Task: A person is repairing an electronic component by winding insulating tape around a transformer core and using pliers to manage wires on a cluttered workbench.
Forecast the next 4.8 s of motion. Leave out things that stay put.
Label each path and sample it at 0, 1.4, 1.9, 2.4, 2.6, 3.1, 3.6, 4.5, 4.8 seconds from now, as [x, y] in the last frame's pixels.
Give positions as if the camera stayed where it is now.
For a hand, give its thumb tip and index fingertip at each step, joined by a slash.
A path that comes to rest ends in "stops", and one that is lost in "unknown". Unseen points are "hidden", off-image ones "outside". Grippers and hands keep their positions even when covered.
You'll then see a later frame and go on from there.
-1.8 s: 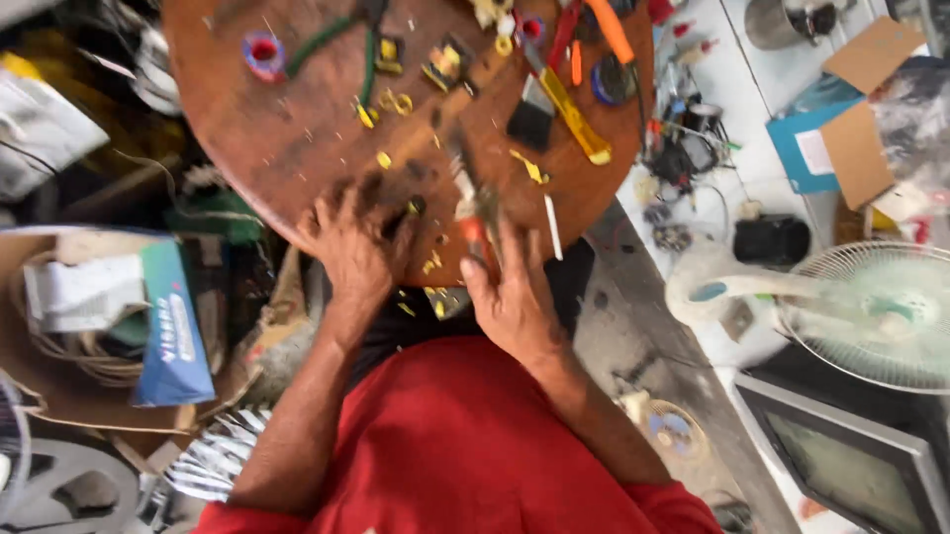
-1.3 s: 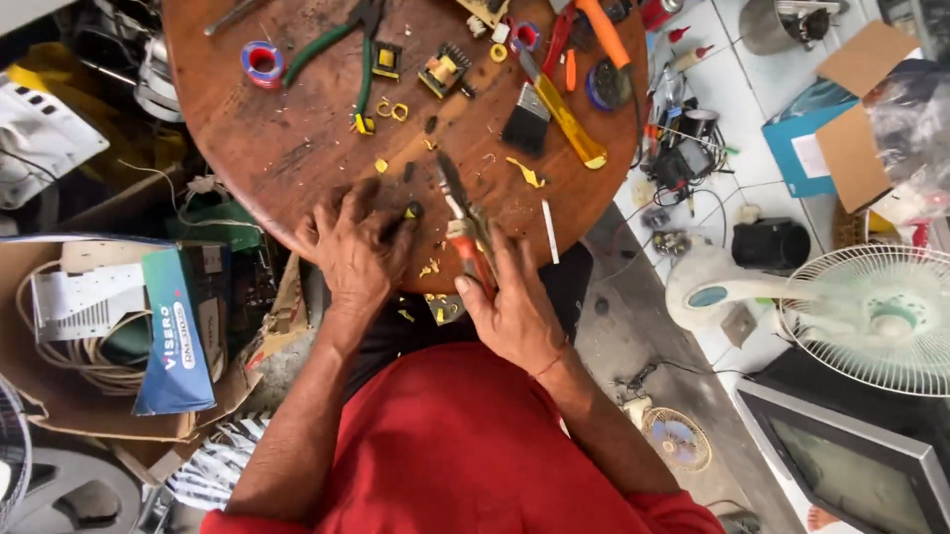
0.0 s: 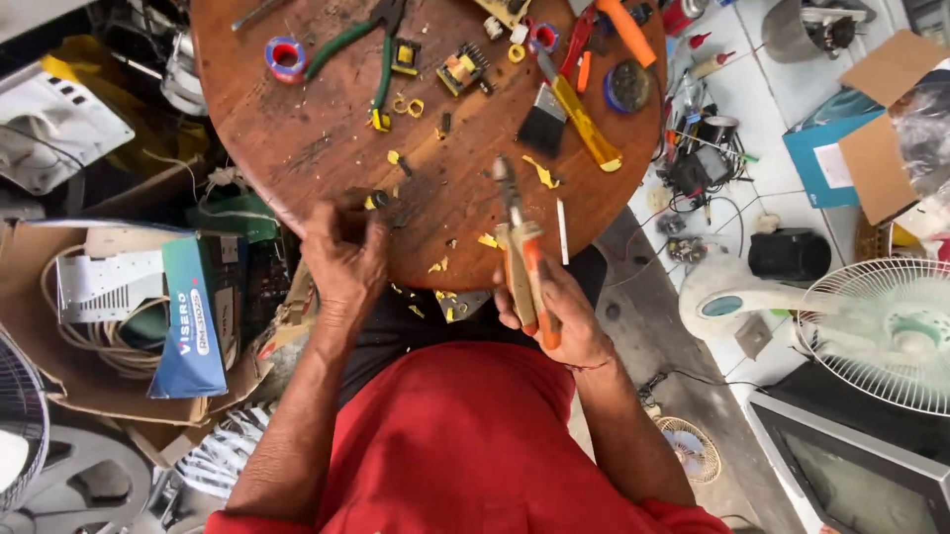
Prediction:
red-handled cutting pliers: [518, 234] [409, 222] [409, 231] [430, 211] [410, 238] [416, 227] [438, 218] [427, 163] [427, 163]
small yellow-taped transformer core: [376, 200] [375, 206] [375, 207] [380, 212] [380, 218] [371, 209] [371, 205] [382, 224] [404, 240]
left hand: [375, 214]/[363, 204] [375, 215]/[364, 213] [371, 215]/[363, 213] [378, 221]/[368, 214] [378, 229]/[370, 223] [376, 214]/[368, 216] [371, 213]/[367, 218] [378, 230]/[371, 227] [393, 236]/[394, 235]
right hand: [544, 290]/[511, 246] [425, 264]/[419, 213] [435, 272]/[424, 219] [450, 267]/[456, 226] [459, 280]/[447, 236] [434, 291]/[430, 234] [454, 287]/[456, 233] [525, 230]/[543, 207] [554, 230]/[567, 207]

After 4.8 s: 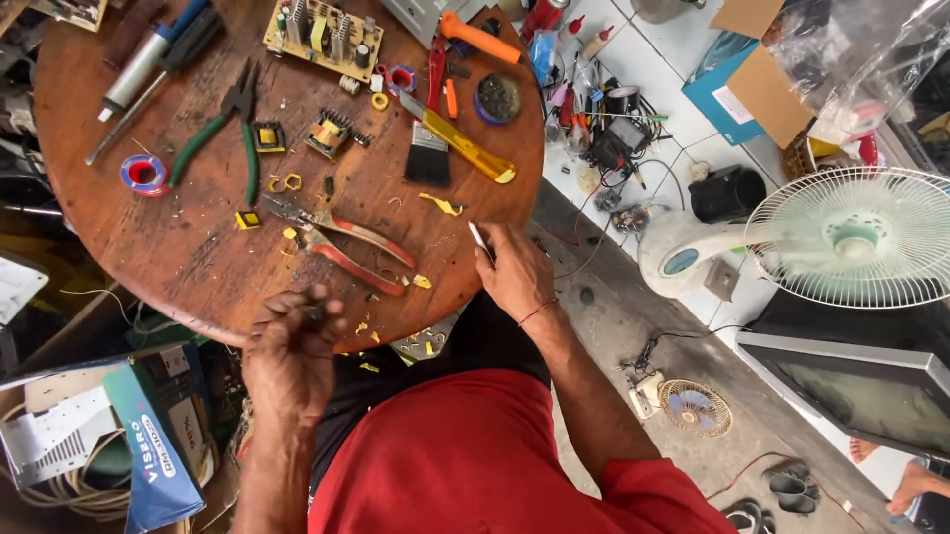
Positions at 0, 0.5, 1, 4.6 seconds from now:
white cigarette: [478, 237] [458, 303] [426, 355] hidden
left hand: [300, 311]/[302, 310] [461, 323]/[469, 292] [428, 353]/[436, 333] [577, 463]/[639, 407]
right hand: [473, 250]/[479, 224] [474, 319]/[474, 276] [516, 36]/[495, 7] [448, 462]/[426, 502]

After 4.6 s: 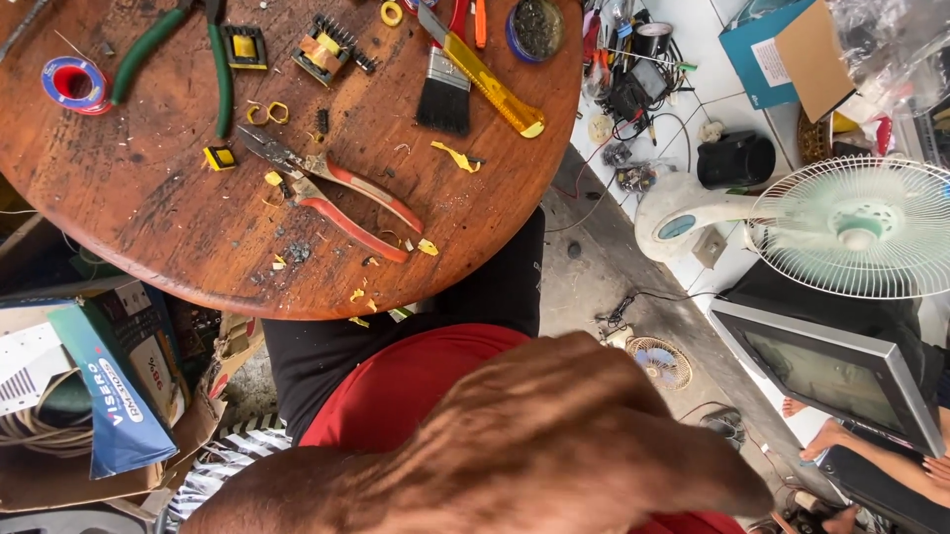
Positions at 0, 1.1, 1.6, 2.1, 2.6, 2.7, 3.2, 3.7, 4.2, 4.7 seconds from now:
small yellow-taped transformer core: hidden hidden [361, 333] [431, 318] [437, 326] [437, 327] [434, 319] [431, 320] [409, 333] [396, 310]
blue lighter: hidden [566, 98] [566, 98] [566, 98] [566, 98] [566, 98] [566, 98] [566, 98] [565, 83] [574, 125]
left hand: [645, 524]/[736, 482] [349, 351]/[345, 368] [357, 346]/[343, 323] [432, 338]/[416, 301] [429, 333]/[422, 293] [435, 329]/[421, 287] [420, 324]/[412, 288] [433, 323]/[411, 295] [410, 340]/[396, 318] [398, 316]/[384, 298]
right hand: [502, 518]/[447, 516] [715, 453]/[800, 433] [732, 510]/[738, 486] [500, 362]/[490, 345] [459, 337]/[450, 325] [461, 334]/[453, 323] [465, 313]/[452, 308] [460, 338]/[454, 329] [562, 97]/[573, 89] [575, 138]/[585, 122]

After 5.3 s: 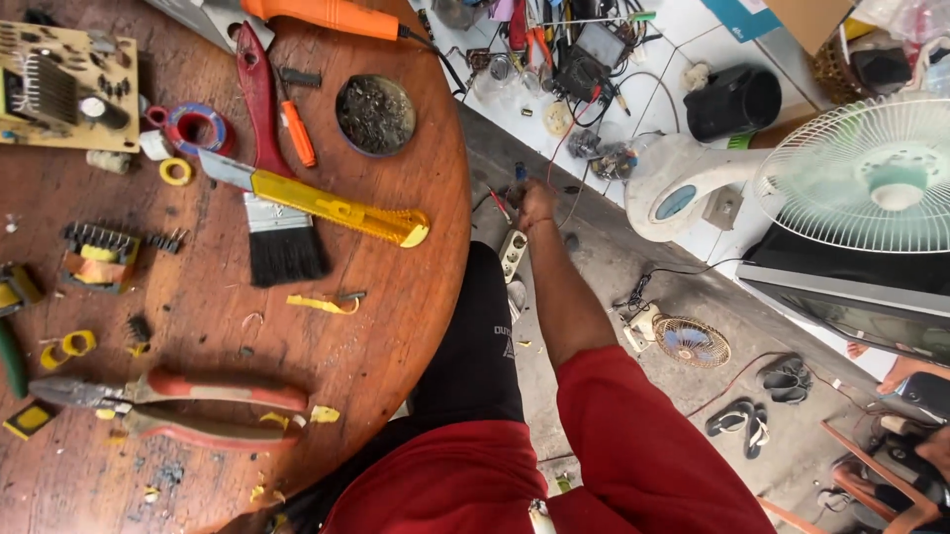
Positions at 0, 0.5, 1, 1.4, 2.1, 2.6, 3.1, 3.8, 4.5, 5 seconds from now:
small yellow-taped transformer core: [267, 521] [248, 527] outside outside outside outside outside outside outside outside
blue lighter: [520, 175] [526, 120] stops
yellow utility knife: [324, 203] [324, 203] [324, 203] [324, 203] [353, 426] outside outside outside outside outside
left hand: [285, 504]/[285, 490] outside/[236, 518] outside outside outside outside outside outside outside outside
right hand: [519, 178]/[520, 178] [544, 150]/[548, 130] [422, 386]/[413, 373] [338, 237]/[335, 208] [322, 415]/[294, 393] outside outside outside outside outside

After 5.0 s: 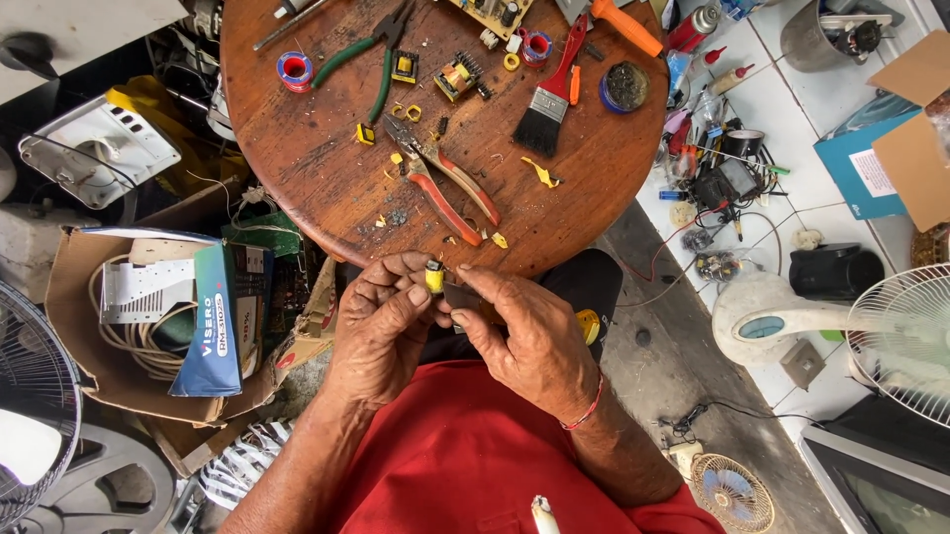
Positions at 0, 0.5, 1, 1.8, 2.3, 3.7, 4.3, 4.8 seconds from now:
small yellow-taped transformer core: [433, 277] [437, 280] [445, 285] [438, 295] [439, 300] [441, 316] [451, 316] [448, 320]
yellow utility knife: [466, 300] [461, 296] [466, 307] [462, 329] [461, 317] [462, 332] [473, 336] [471, 338]
left hand: [426, 290]/[432, 262] [433, 294]/[436, 273] [450, 297]/[439, 267] [432, 309]/[418, 293] [435, 312]/[421, 303] [440, 329]/[427, 313] [450, 325]/[442, 314] [443, 323]/[439, 319]
right hand: [455, 312]/[454, 270] [454, 313]/[448, 272] [452, 320]/[445, 272] [441, 335]/[446, 285] [450, 324]/[446, 281] [456, 344]/[446, 304] [469, 348]/[458, 304] [461, 347]/[445, 311]

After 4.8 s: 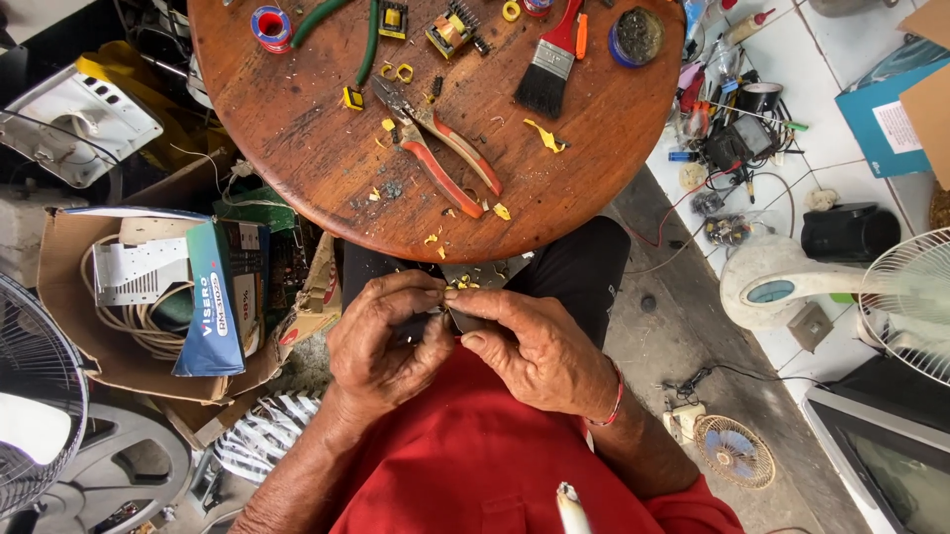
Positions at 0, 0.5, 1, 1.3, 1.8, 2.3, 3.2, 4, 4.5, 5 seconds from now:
small yellow-taped transformer core: [445, 301] [452, 291] [447, 294] [440, 291] [435, 285] [441, 291] [437, 291] [445, 294] [458, 292] [454, 274]
yellow utility knife: [471, 320] [479, 312] [469, 313] [459, 310] [458, 302] [455, 309] [459, 301] [463, 309] [477, 299] [478, 293]
left hand: [441, 305]/[436, 300] [447, 300]/[421, 293] [448, 300]/[425, 300] [443, 297]/[421, 297] [439, 297]/[418, 287] [445, 297]/[420, 292] [445, 303]/[426, 283] [449, 302]/[438, 289] [447, 295]/[444, 285] [466, 287]/[451, 266]
right hand: [461, 329]/[442, 291] [470, 321]/[460, 268] [462, 322]/[450, 287] [457, 319]/[444, 286] [469, 312]/[449, 287] [459, 316]/[444, 279] [471, 310]/[445, 289] [469, 314]/[453, 286] [488, 307]/[464, 284] [484, 302]/[469, 275]

